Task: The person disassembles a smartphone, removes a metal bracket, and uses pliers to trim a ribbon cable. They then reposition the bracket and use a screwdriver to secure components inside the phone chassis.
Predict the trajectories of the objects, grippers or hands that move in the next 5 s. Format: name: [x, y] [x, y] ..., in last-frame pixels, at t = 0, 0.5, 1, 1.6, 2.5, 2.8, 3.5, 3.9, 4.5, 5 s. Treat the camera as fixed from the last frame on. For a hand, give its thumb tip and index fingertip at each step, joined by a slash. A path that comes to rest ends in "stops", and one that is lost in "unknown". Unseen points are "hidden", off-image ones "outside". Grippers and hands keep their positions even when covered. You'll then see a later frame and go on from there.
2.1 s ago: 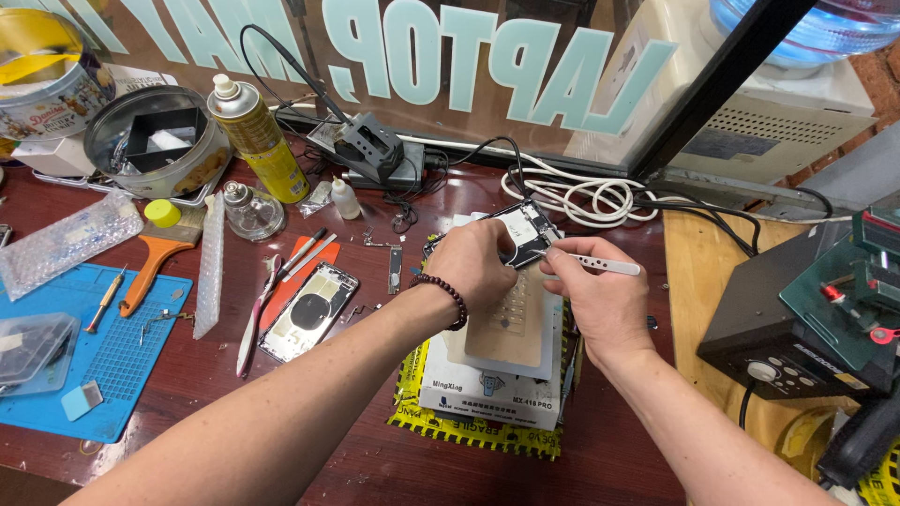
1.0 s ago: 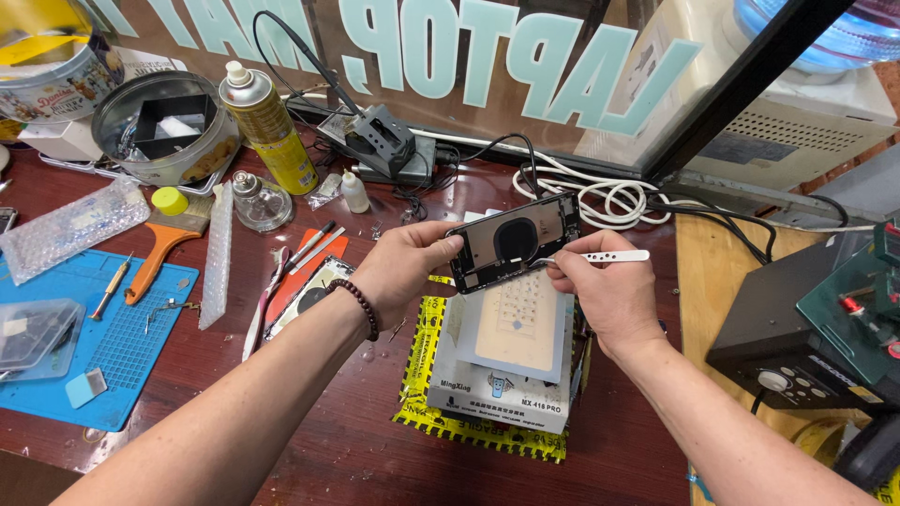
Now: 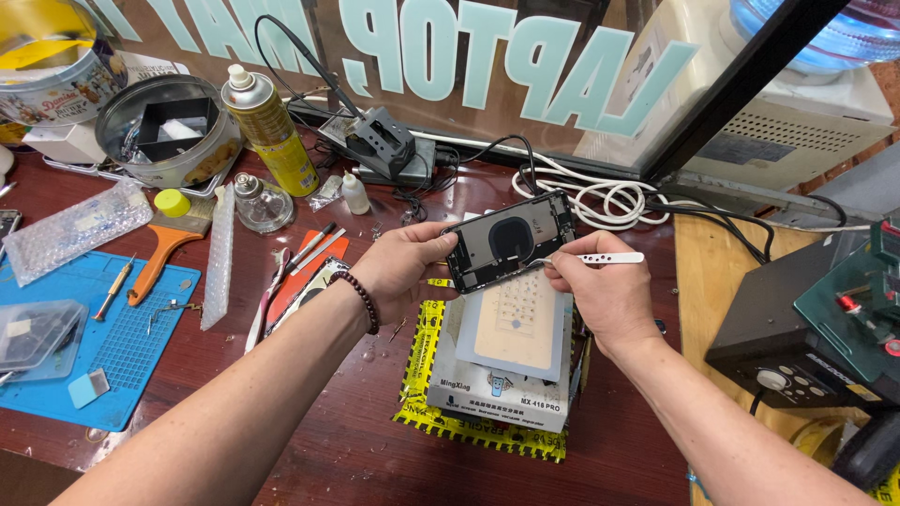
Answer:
open phone chassis with black edges: [510, 242] [511, 237] [523, 267] [537, 294] stops
silver perforated tweezers: [596, 259] [691, 251] [600, 275] [443, 223] [188, 249] [180, 254] [151, 271] stops
narrow dark phone logic board: [409, 268] [409, 268] [409, 268] [409, 268] [409, 268] [409, 268] [409, 268] [409, 268] [431, 245] [451, 225]
left hand: [453, 237]/[469, 234] [455, 256]/[463, 253] [480, 301]/[488, 288] [471, 218]/[480, 240] [198, 260]/[194, 260] [252, 205]/[252, 205] [386, 324]/[382, 324] [402, 277]/[397, 279] [436, 275]/[415, 269] [460, 199]/[444, 209]
right hand: [557, 257]/[558, 256] [629, 253]/[618, 239] [556, 281]/[554, 284] [470, 251]/[476, 208] [423, 271]/[424, 263] [447, 275]/[445, 269] [471, 283]/[466, 274] [538, 270]/[529, 259] [650, 300]/[639, 285] [528, 243]/[528, 238]

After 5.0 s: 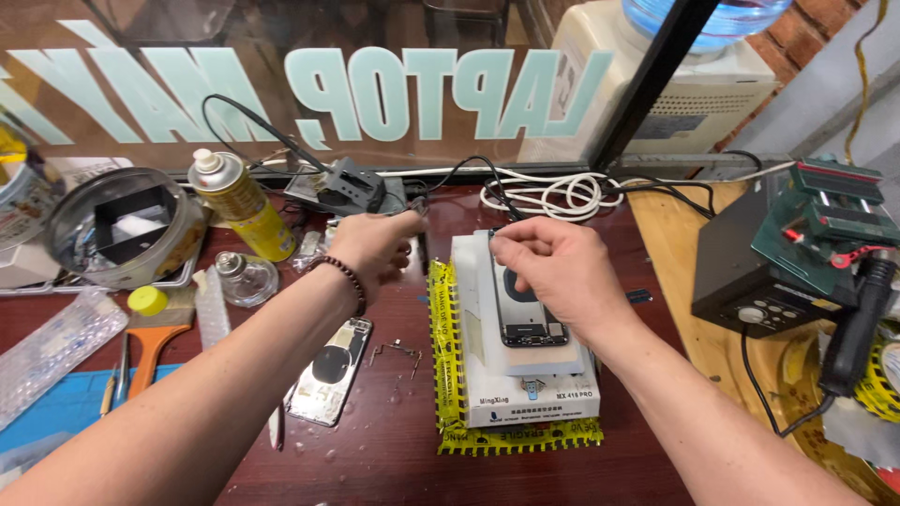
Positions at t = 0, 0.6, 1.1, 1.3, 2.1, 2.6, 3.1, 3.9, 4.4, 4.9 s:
narrow dark phone logic board: [422, 247] [540, 254] [584, 267] [566, 274] [547, 280] [544, 283] stops
left hand: [422, 223]/[409, 236] [473, 260]/[459, 262] [485, 266]/[473, 252] [488, 267]/[479, 255] [481, 254]/[476, 244] [480, 260]/[479, 241] [487, 255]/[493, 230] [504, 260]/[509, 253] stops
right hand: [496, 246]/[494, 243] [540, 266]/[538, 259] [590, 276]/[585, 271] [569, 286]/[568, 282] [551, 287]/[551, 281] [548, 293]/[551, 281] [547, 293]/[550, 280] [549, 326]/[548, 291] [552, 321]/[547, 295] [554, 319]/[553, 300]

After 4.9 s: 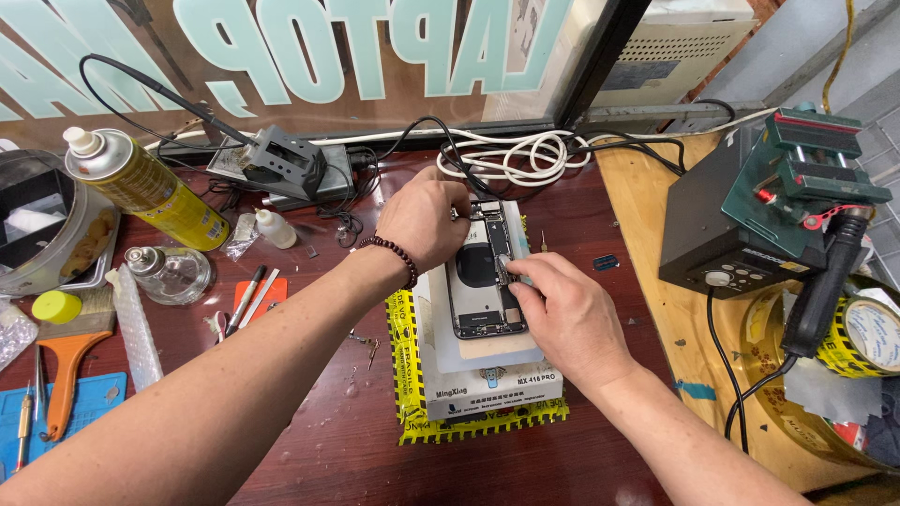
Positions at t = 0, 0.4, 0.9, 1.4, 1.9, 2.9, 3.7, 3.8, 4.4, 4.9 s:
left hand: [461, 219]/[465, 215] [460, 219]/[465, 214] [460, 217]/[466, 214] [461, 217]/[465, 214] [461, 218]/[465, 214] [431, 236]/[420, 208] [454, 272]/[426, 227] [453, 272]/[437, 244] [499, 291]/[483, 299] [495, 292]/[489, 292]
right hand: [515, 287]/[514, 267] [512, 283]/[512, 268] [514, 284]/[513, 269] [519, 281]/[517, 268] [518, 282]/[519, 265] [514, 278]/[513, 256] [510, 279]/[512, 246] [509, 278]/[511, 246] [511, 267]/[508, 246] [500, 267]/[507, 247]

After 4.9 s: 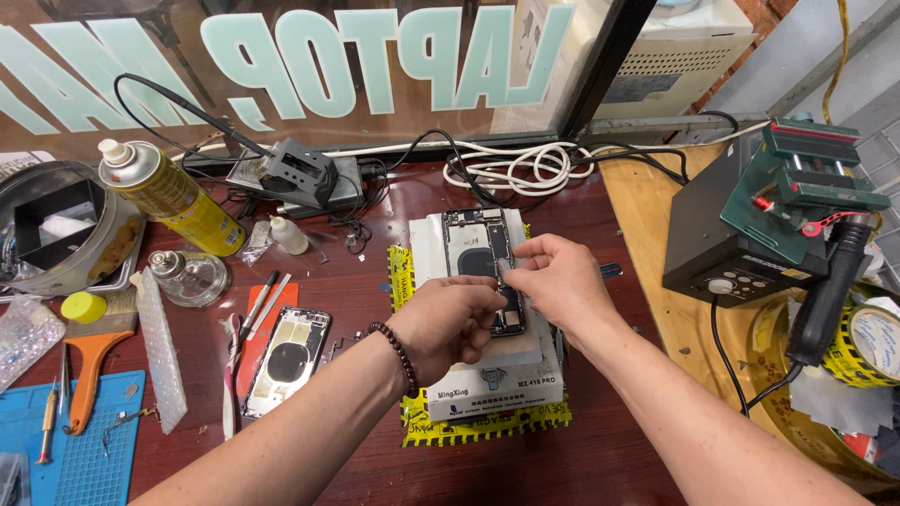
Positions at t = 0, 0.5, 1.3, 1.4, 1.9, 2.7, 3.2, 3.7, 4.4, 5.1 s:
left hand: [502, 299]/[495, 300] [501, 299]/[502, 294] [504, 298]/[505, 296] [503, 298]/[505, 295] [504, 298]/[501, 301] [503, 298]/[492, 303] [501, 296]/[496, 301] [501, 295]/[500, 297] [480, 304]/[481, 294] [512, 323]/[498, 290]
right hand: [507, 276]/[514, 257] [510, 269]/[514, 254] [507, 265]/[513, 261] [510, 265]/[514, 258] [508, 274]/[508, 261] [614, 256]/[619, 230] [529, 271]/[530, 259] [505, 279]/[515, 257] [507, 283]/[514, 260] [509, 274]/[515, 259]

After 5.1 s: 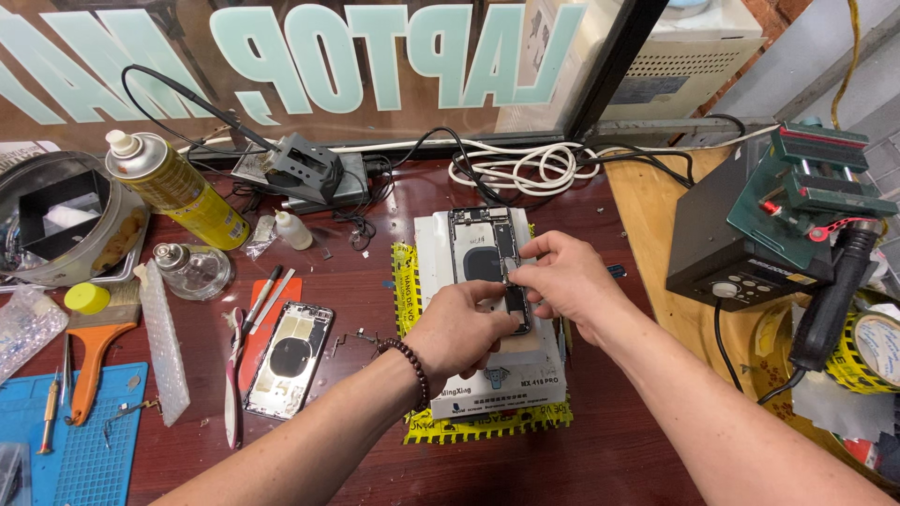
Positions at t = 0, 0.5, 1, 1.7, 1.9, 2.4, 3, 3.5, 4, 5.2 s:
left hand: [516, 324]/[501, 290] [514, 326]/[503, 290] [517, 324]/[502, 291] [515, 324]/[502, 288] [514, 320]/[507, 286] [495, 306]/[490, 279] [488, 301]/[477, 274] [490, 297]/[480, 270] [502, 278]/[506, 275] [476, 241]/[488, 265]
right hand: [513, 274]/[520, 260] [509, 279]/[519, 260] [511, 279]/[519, 259] [523, 275]/[521, 258] [522, 292]/[512, 279] [519, 299]/[509, 279] [511, 293]/[501, 273] [512, 275]/[514, 254] [501, 256]/[511, 259] [521, 287]/[506, 274]

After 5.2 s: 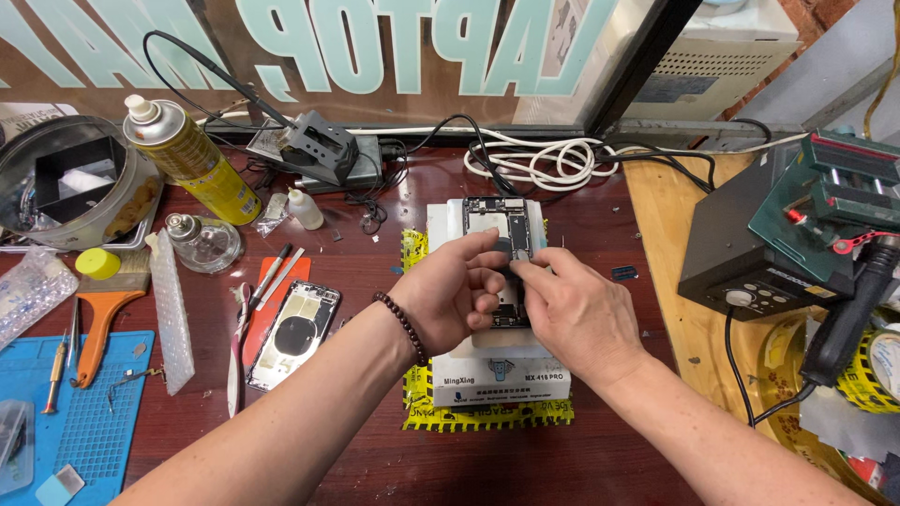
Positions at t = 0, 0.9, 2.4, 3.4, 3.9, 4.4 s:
left hand: [491, 234]/[501, 259] [471, 276]/[460, 232] [468, 276]/[453, 238] [471, 232]/[456, 202] [477, 225]/[462, 207] [471, 223]/[460, 207]
right hand: [533, 284]/[519, 270] [538, 287]/[523, 268] [543, 282]/[529, 270] [515, 227]/[523, 203] [492, 224]/[498, 205] [499, 230]/[486, 220]

